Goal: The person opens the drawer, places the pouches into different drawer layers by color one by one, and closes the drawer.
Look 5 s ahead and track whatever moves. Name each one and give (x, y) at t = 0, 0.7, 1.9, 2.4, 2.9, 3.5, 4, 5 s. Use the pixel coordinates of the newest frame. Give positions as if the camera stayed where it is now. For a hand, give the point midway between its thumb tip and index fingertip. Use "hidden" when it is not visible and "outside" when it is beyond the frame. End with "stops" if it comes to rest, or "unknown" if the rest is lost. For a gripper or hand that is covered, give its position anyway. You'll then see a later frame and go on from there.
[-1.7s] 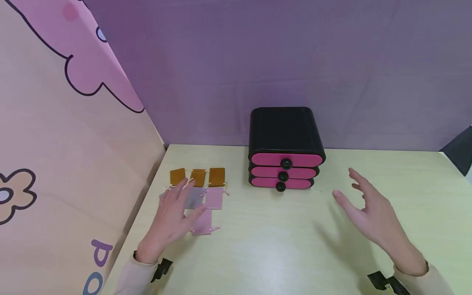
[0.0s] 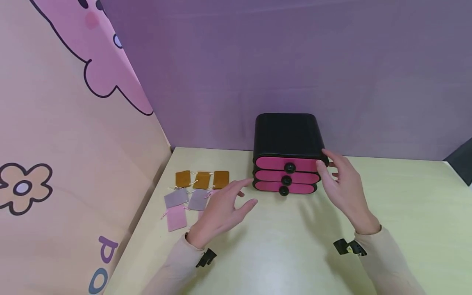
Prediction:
pink drawer with black knob: (290, 164) (290, 164) (290, 164) (290, 165) (289, 165) (290, 166) (290, 170) (292, 180)
left hand: (263, 189) (273, 185) (286, 177) (297, 174) (301, 172) (301, 171) (301, 175) (302, 185)
right hand: (325, 156) (323, 148) stops

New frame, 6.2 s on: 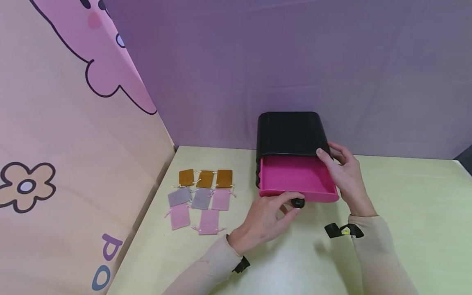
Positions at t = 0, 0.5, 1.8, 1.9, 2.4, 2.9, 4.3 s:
left hand: (307, 203) (308, 208) (273, 211) (269, 210) (249, 209) (228, 209) (219, 222)

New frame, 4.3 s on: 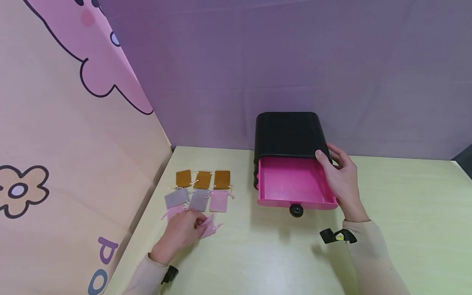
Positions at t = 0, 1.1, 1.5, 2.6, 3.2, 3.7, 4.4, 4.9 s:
pink drawstring pouch: (207, 227) (213, 220) (220, 212) (239, 200) (248, 193) (256, 187) (265, 181) (275, 177)
left hand: (217, 223) (223, 212) (229, 204) (248, 194) (256, 188) (264, 185) (271, 175) (280, 172)

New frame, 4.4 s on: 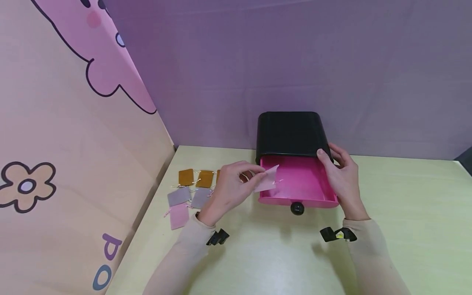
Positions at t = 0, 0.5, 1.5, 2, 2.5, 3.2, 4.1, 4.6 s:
pink drawstring pouch: (266, 179) (277, 176) (285, 176) stops
left hand: (273, 174) (281, 171) (292, 171) (291, 172) (282, 178) (258, 190) (218, 203) (203, 205)

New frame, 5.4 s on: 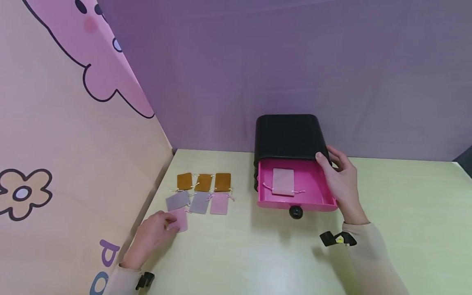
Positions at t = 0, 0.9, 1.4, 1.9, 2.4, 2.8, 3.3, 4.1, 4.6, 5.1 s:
pink drawstring pouch: (178, 220) (182, 220) (185, 220) (189, 213) (201, 201) (210, 195) (225, 191) (250, 188) (266, 186) (281, 187)
left hand: (189, 222) (192, 222) (196, 219) (203, 211) (211, 202) (217, 196) (232, 191) (254, 188) (268, 185) (281, 183)

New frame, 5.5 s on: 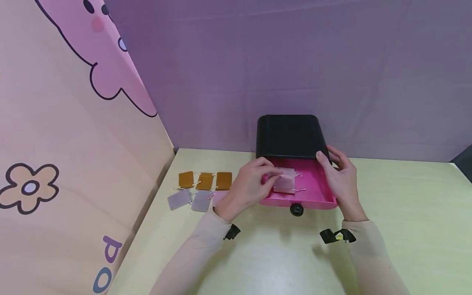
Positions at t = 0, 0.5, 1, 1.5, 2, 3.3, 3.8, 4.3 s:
left hand: (287, 175) (291, 176) (283, 175) (270, 177) (254, 183) (234, 200) (233, 204) (235, 206)

